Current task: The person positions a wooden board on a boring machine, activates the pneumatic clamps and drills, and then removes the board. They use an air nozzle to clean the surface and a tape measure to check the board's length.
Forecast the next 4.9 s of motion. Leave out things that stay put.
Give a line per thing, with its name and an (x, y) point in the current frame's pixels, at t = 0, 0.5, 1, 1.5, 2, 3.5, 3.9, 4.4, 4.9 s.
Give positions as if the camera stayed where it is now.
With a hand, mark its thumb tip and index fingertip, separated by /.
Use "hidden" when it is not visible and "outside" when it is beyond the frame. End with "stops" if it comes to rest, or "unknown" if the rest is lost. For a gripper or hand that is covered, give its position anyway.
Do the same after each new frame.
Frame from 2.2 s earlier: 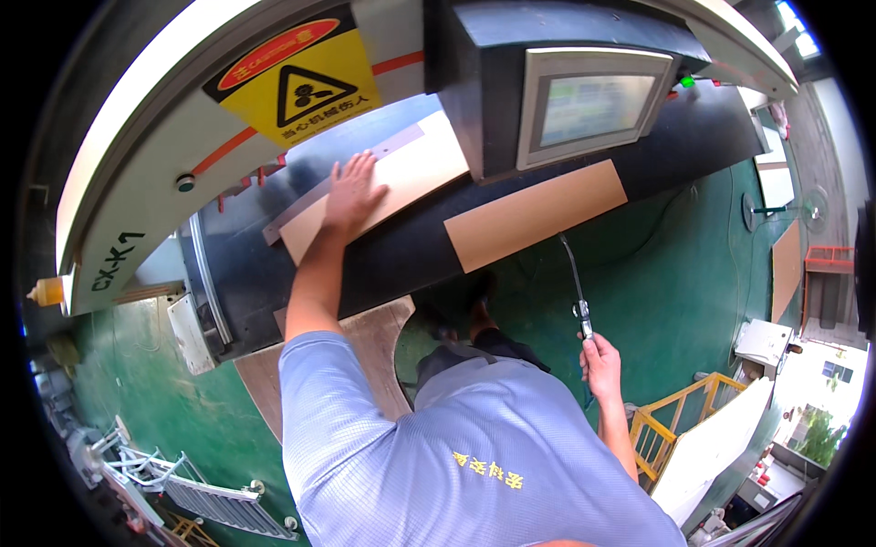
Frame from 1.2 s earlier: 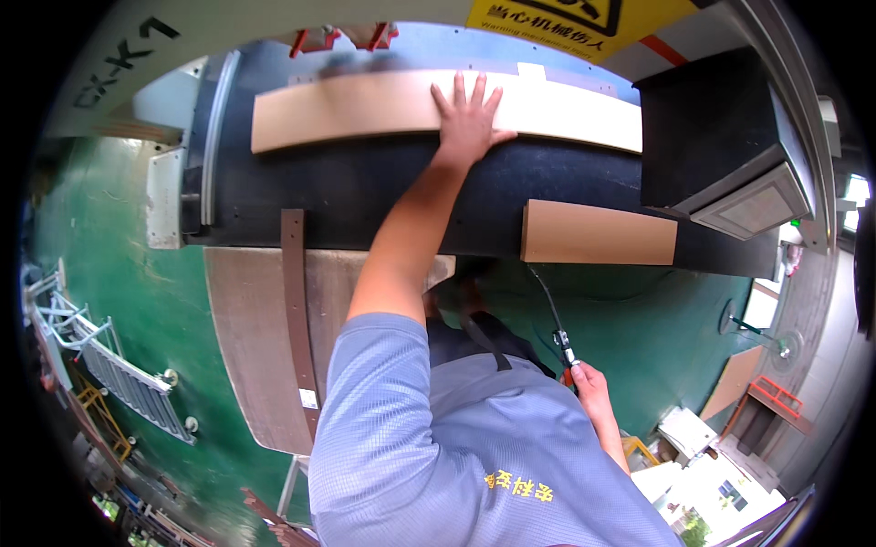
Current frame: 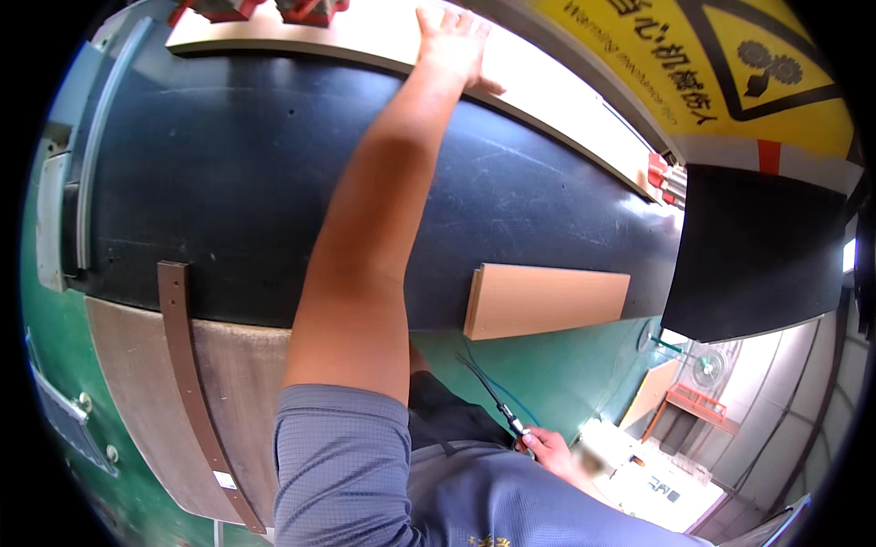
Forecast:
air blow gun with long nozzle: (512, 420) (516, 415) (521, 409) (526, 413) (683, 390) (553, 421) (490, 427) (501, 419) (490, 416)
long pale wooden board: (472, 55) (503, 68) (493, 68) (537, 92) stops
left hand: (494, 89)/(481, 20) (556, 117)/(546, 53) (567, 126)/(566, 74) (541, 184)/(556, 142) (348, 279)/(318, 220) unknown
right hand: (525, 435)/(519, 444) (530, 429)/(521, 431) (535, 426)/(527, 439) (542, 429)/(525, 422) (678, 423)/(669, 385) (548, 451)/(545, 418) (492, 458)/(482, 429) (497, 445)/(489, 429) (486, 445)/(479, 427)

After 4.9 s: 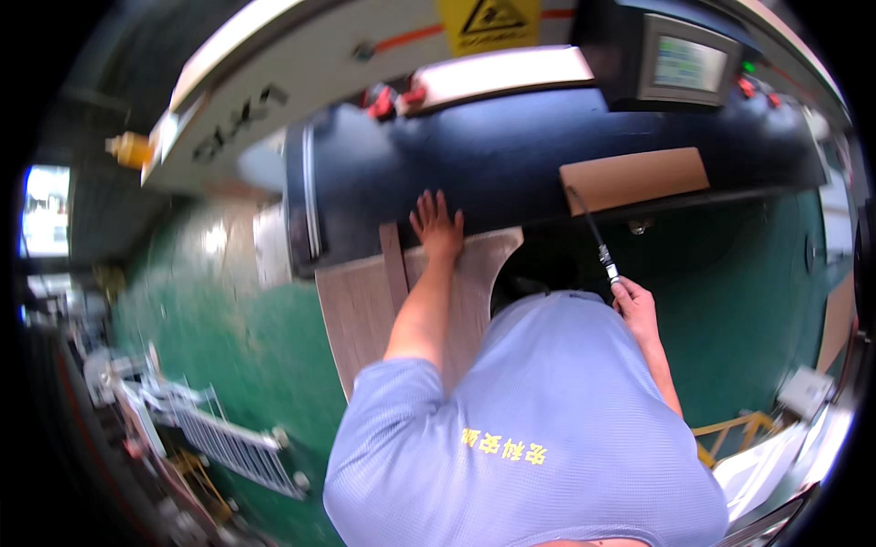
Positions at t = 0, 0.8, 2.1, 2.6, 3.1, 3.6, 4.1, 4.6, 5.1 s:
air blow gun with long nozzle: (608, 264) (586, 282) (617, 285) (646, 293) (634, 244) (638, 242) (640, 244) (634, 247) (622, 258)
dark brown wooden strip with label: (397, 280) (413, 305) hidden (438, 234) stops
left hand: (458, 214)/(438, 193) (428, 326)/(407, 310) unknown
right hand: (611, 288)/(607, 282) (607, 287)/(604, 295) (631, 290)/(626, 292) (668, 294)/(662, 297) (646, 256)/(627, 269) (646, 256)/(629, 270) (647, 261)/(629, 272) (642, 264)/(626, 276) (629, 276)/(616, 287)

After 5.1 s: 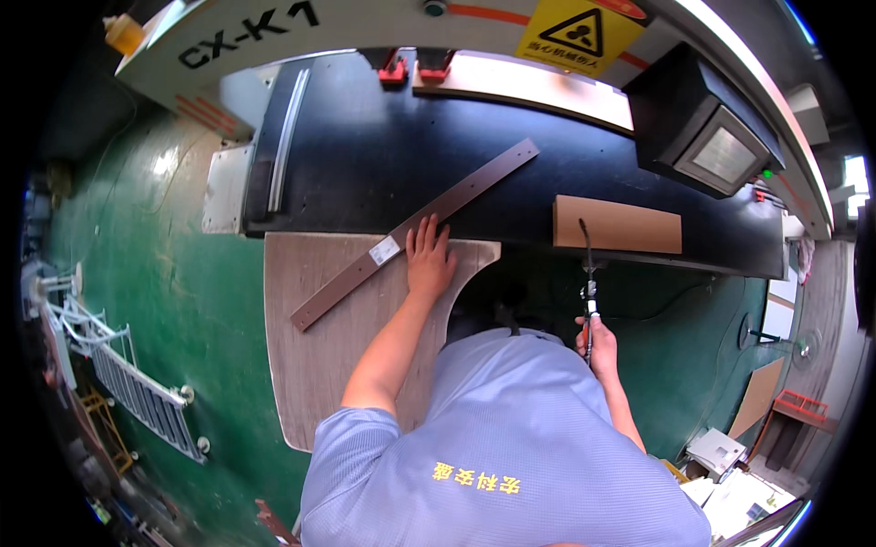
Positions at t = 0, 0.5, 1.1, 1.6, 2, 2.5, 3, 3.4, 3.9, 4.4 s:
air blow gun with long nozzle: (590, 297) (587, 317) (595, 353) (608, 324) (597, 323) (594, 312) (584, 319) (586, 313) (574, 327) (576, 335)
long pale wooden board: (558, 90) (558, 90) (558, 90) (558, 90) (557, 101) (559, 135) (571, 160) stops
dark brown wooden strip with label: hidden hidden hidden hidden hidden (525, 83) (511, 88) (522, 127) (483, 256) (465, 257)
dark brown wooden strip with label: (415, 226) (415, 226) (415, 226) (446, 217) (501, 201) (582, 181) (582, 181) (582, 181) (582, 181) (471, 224)
left hand: (450, 255)/(444, 226) (444, 248)/(433, 217) (445, 238)/(426, 208) (537, 177)/(529, 148) (560, 125)/(553, 100) (575, 150)/(572, 134) (538, 106)/(526, 84) (506, 142)/(499, 124) (415, 288)/(410, 264) (421, 236)/(420, 209)
right hand: (594, 316)/(577, 323) (591, 336)/(578, 338) (599, 372)/(588, 371) (610, 344)/(602, 342) (600, 342)/(592, 338) (597, 328)/(587, 323) (587, 338)/(578, 333) (588, 332)/(578, 328) (578, 345)/(568, 344) (579, 352)/(570, 358)

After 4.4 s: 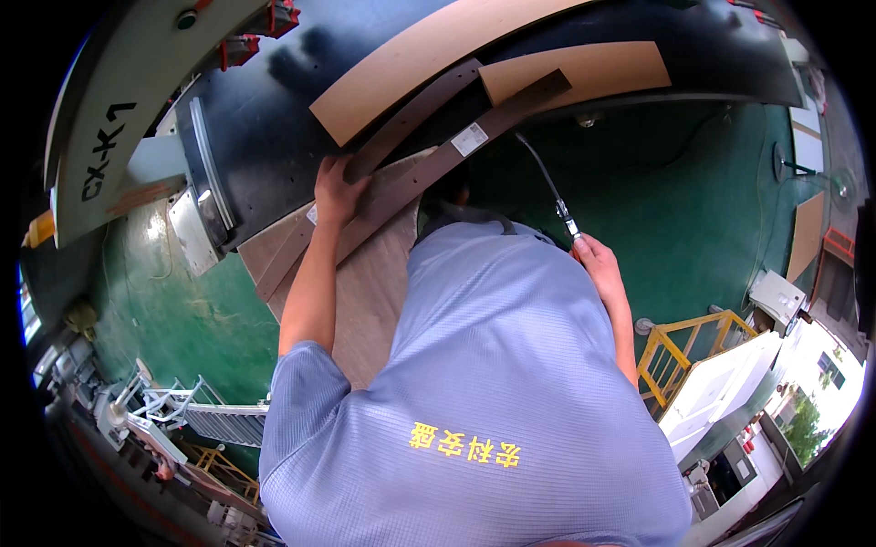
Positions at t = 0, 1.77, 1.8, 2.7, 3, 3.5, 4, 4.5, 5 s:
air blow gun with long nozzle: (568, 220) (621, 233) (620, 233) (581, 225) (581, 219) (585, 224) (581, 219) (582, 213) (585, 224)
long pale wooden board: (445, 37) (445, 37) (445, 37) (445, 37) (445, 37) (422, 46) (424, 40) (418, 17) (386, 9)
dark brown wooden strip with label: (418, 176) (305, 125) (339, 113) (428, 134) stops
dark brown wooden strip with label: (359, 167) (350, 87) (350, 87) (350, 87) (344, 85) (316, 85) (337, 70) outside outside
left hand: (363, 178)/(348, 154) (175, 133)/(183, 112) (211, 130)/(217, 112) (347, 148)/(336, 137) (322, 129)/(311, 105) (375, 50)/(379, 35) (447, 64)/(419, 19) (450, 46)/outside (393, 50)/(381, 4)
right hand: (576, 240)/(570, 247) (622, 249)/(601, 238) (621, 249)/(600, 238) (587, 248)/(575, 245) (586, 240)/(576, 239) (590, 243)/(581, 240) (588, 238)/(577, 243) (591, 229)/(580, 234) (589, 243)/(578, 241)

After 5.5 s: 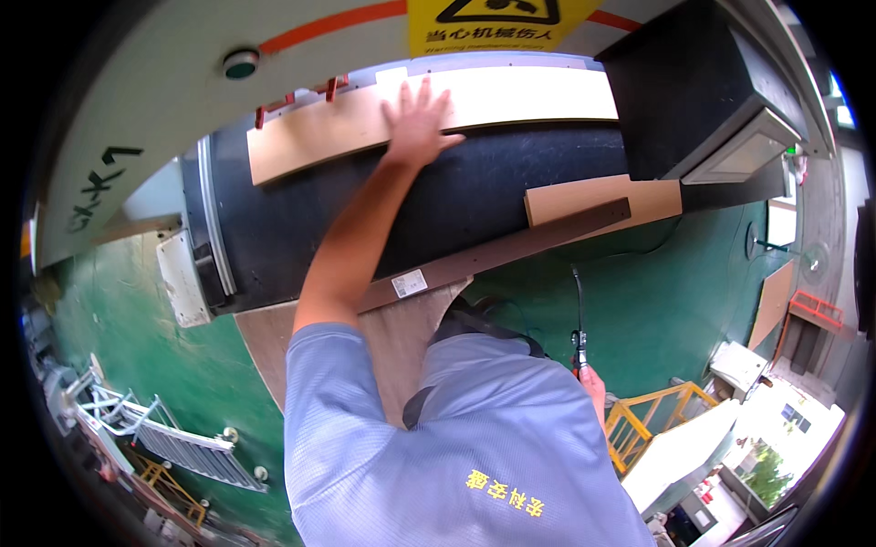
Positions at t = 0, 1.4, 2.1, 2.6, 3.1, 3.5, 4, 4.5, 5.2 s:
air blow gun with long nozzle: (580, 349) (587, 348) (597, 326) (574, 323) (574, 344) (571, 334) (570, 334) (564, 342) (581, 346)
long pale wooden board: (445, 100) (482, 55) (500, 55) stops
left hand: (449, 135)/(438, 90) (508, 68)/(498, 37) (423, 102)/(401, 84) (309, 110)/(246, 71) (285, 119)/(240, 66) (423, 236)/(404, 192) unknown
right hand: (583, 366)/(573, 362) (595, 365)/(585, 372) (601, 347)/(587, 340) (578, 346)/(565, 336) (575, 364)/(562, 355) (573, 355)/(561, 346) (570, 356)/(562, 345) (565, 364)/(561, 353) (579, 365)/(572, 357)

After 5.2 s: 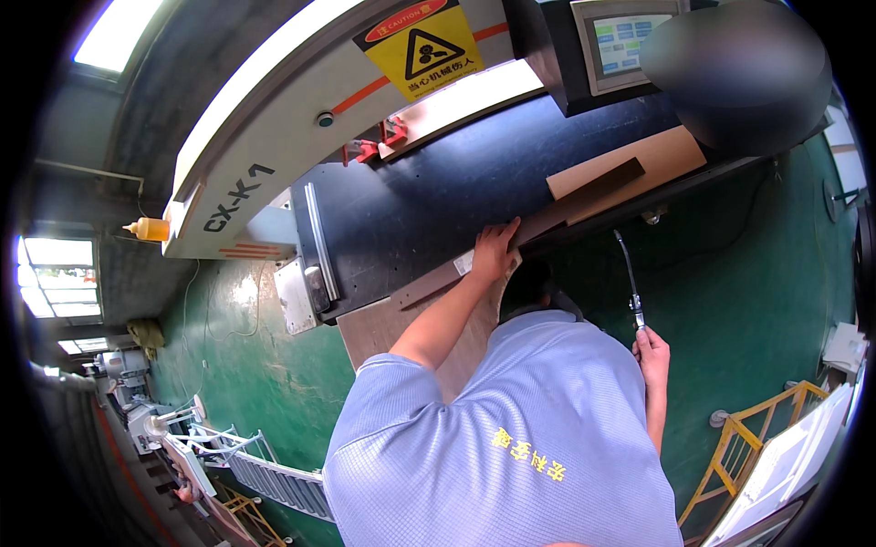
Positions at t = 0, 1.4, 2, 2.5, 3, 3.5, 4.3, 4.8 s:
air blow gun with long nozzle: (638, 312) (626, 292) (623, 291) (643, 290) (623, 295) stops
left hand: (514, 252)/(516, 220) (521, 235)/(507, 209) stops
right hand: (638, 330)/(633, 327) (630, 318)/(627, 304) (626, 317)/(627, 298) (639, 314)/(642, 296) (626, 321)/(628, 300) (625, 321)/(625, 302) unknown

